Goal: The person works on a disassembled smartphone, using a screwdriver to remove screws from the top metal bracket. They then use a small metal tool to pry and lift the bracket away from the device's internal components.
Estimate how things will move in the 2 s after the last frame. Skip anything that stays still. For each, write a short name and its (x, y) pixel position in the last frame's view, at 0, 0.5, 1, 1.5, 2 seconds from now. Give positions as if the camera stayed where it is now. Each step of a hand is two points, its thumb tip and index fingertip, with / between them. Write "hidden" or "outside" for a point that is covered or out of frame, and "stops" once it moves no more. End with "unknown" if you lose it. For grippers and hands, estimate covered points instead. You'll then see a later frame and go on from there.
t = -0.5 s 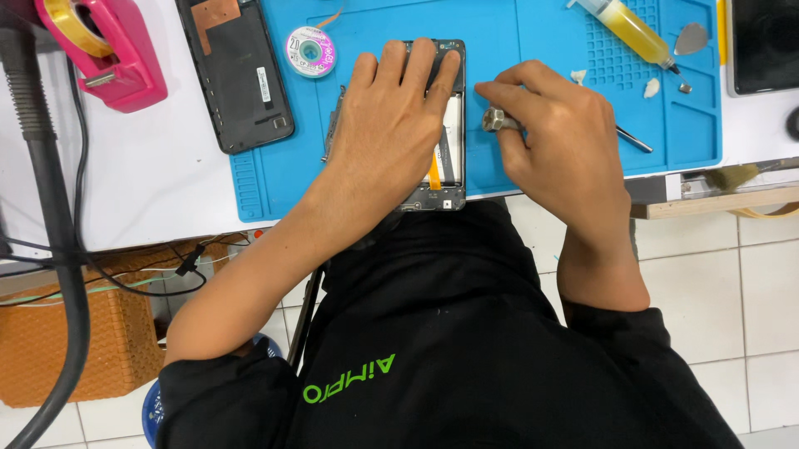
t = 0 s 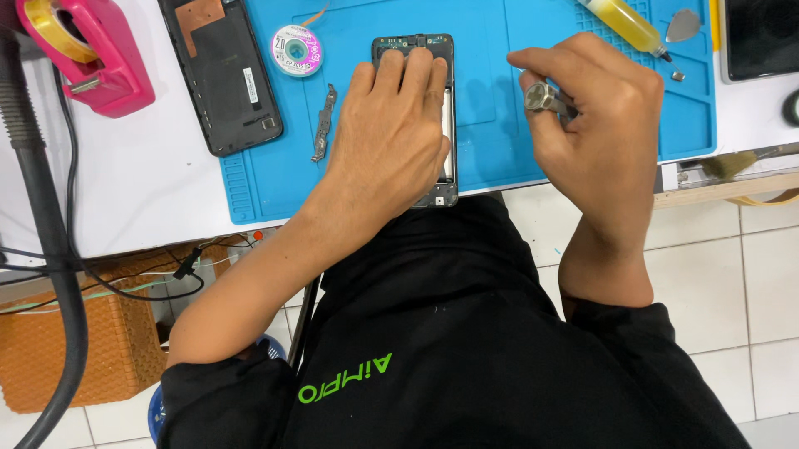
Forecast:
metal precision screwdriver: (548, 100) (546, 99) (548, 101) (556, 93) (569, 86)
left hand: (424, 114)/(425, 79) (432, 129)/(439, 72) (429, 103)/(432, 58) (427, 105)/(427, 56) (389, 93)/(408, 47)
right hand: (539, 80)/(509, 60) (531, 79)/(508, 63) (527, 78)/(513, 65) (529, 76)/(517, 67) (528, 60)/(536, 90)

